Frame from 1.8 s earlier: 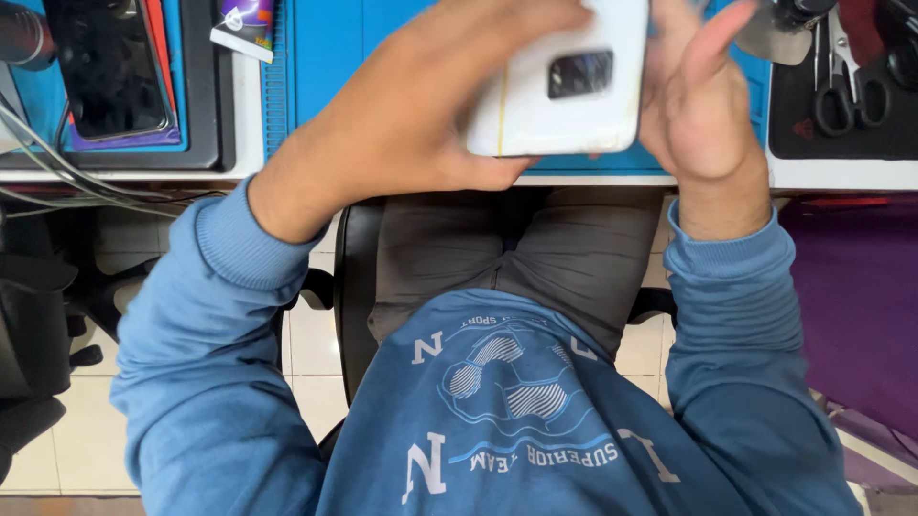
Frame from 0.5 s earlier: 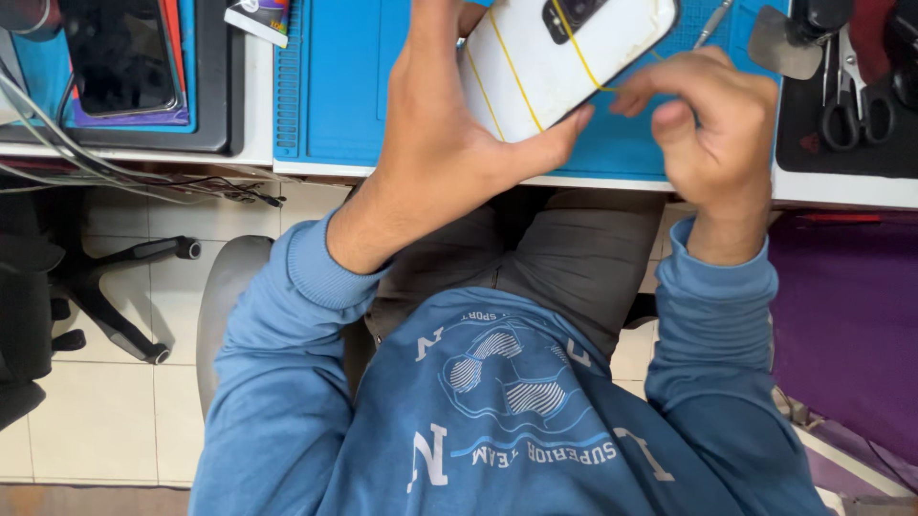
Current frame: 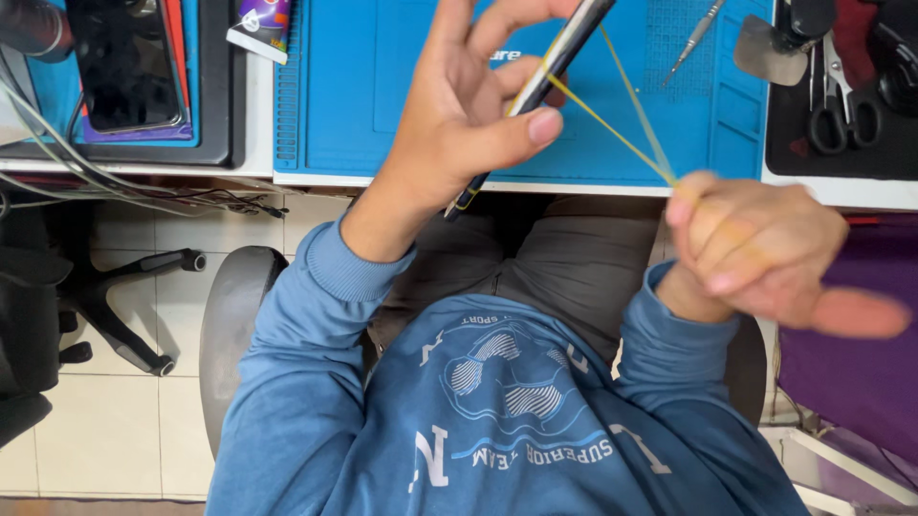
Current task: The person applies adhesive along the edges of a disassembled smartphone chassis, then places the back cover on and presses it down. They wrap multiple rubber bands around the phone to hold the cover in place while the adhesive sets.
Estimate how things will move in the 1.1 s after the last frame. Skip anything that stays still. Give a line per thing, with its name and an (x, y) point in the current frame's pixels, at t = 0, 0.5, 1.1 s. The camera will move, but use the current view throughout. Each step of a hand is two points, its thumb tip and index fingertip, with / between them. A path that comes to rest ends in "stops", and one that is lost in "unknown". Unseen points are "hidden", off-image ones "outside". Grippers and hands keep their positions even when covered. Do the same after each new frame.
white smartphone: (528, 97) (483, 92) (480, 127)
yellow rubber band: (631, 136) (583, 96) (580, 127)
left hand: (544, 134)/outside (508, 156)/(537, 32) (488, 194)/(563, 89)
right hand: (902, 290)/(732, 237) (607, 162)/(598, 76) (596, 106)/(591, 51)

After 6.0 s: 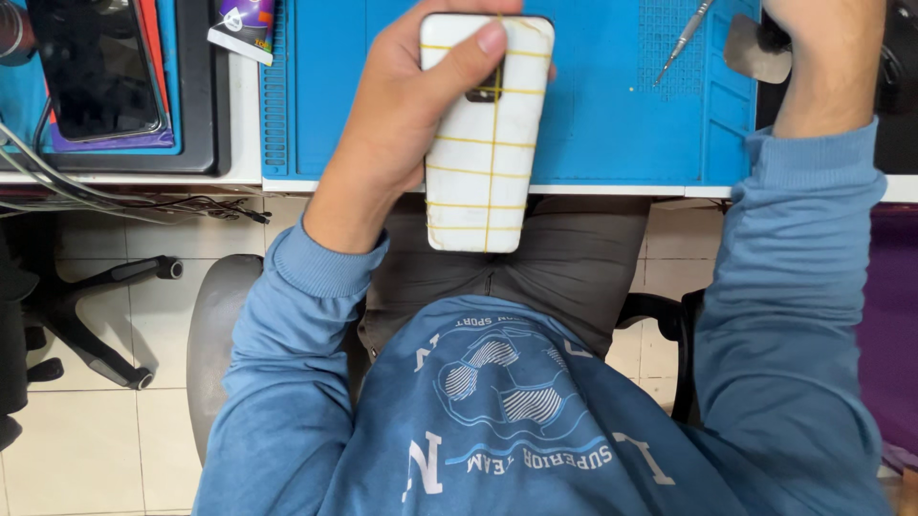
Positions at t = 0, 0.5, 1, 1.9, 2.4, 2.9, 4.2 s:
white smartphone: (485, 133) (510, 174) (462, 92) (445, 81) (425, 66) (439, 61) (550, 56)
yellow rubber band: hidden (586, 48) (505, 96) (481, 69) (457, 52) (472, 39) hidden
left hand: (493, 37)/(512, 7) (522, 65)/(553, 43) outside outside outside outside (567, 37)/outside

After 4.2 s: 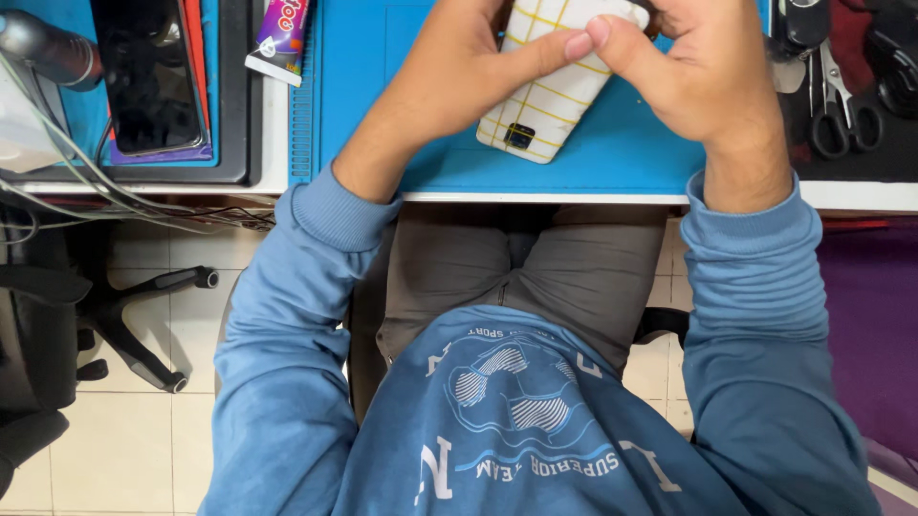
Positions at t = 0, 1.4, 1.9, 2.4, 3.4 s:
white smartphone: (559, 69) hidden (485, 91) (524, 144) (502, 96)
right hand: (610, 33)/(609, 23) (550, 138)/(583, 79) unknown

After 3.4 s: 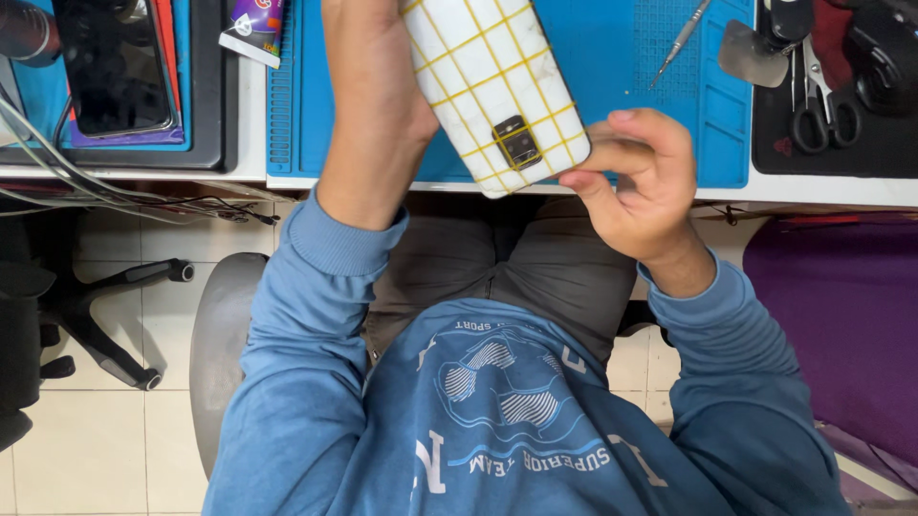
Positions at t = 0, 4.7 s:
white smartphone: (491, 83) (531, 90)
left hand: outside (417, 32)/(400, 56)
right hand: (569, 167)/(621, 119) (828, 35)/(836, 42)

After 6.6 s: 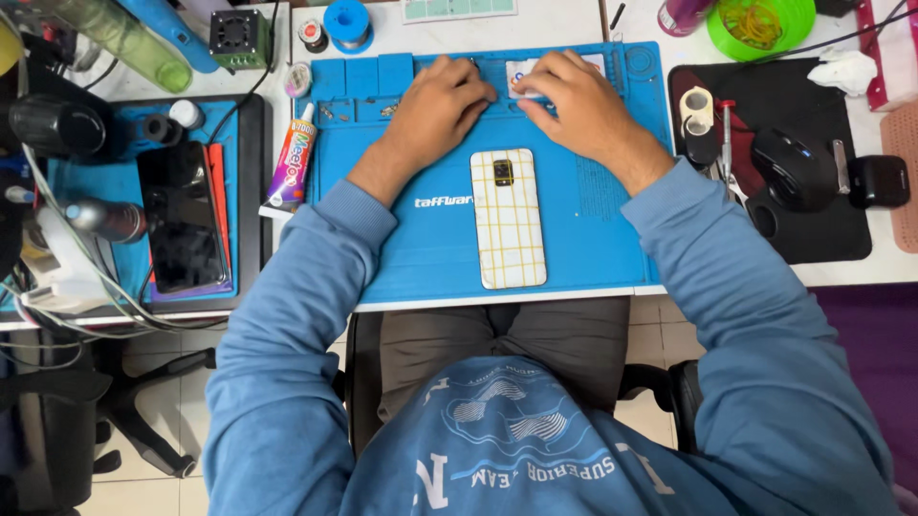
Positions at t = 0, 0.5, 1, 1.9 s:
right hand: (506, 101)/(504, 87) (512, 100)/(512, 90) (513, 101)/(513, 91) (564, 45)/(573, 47)

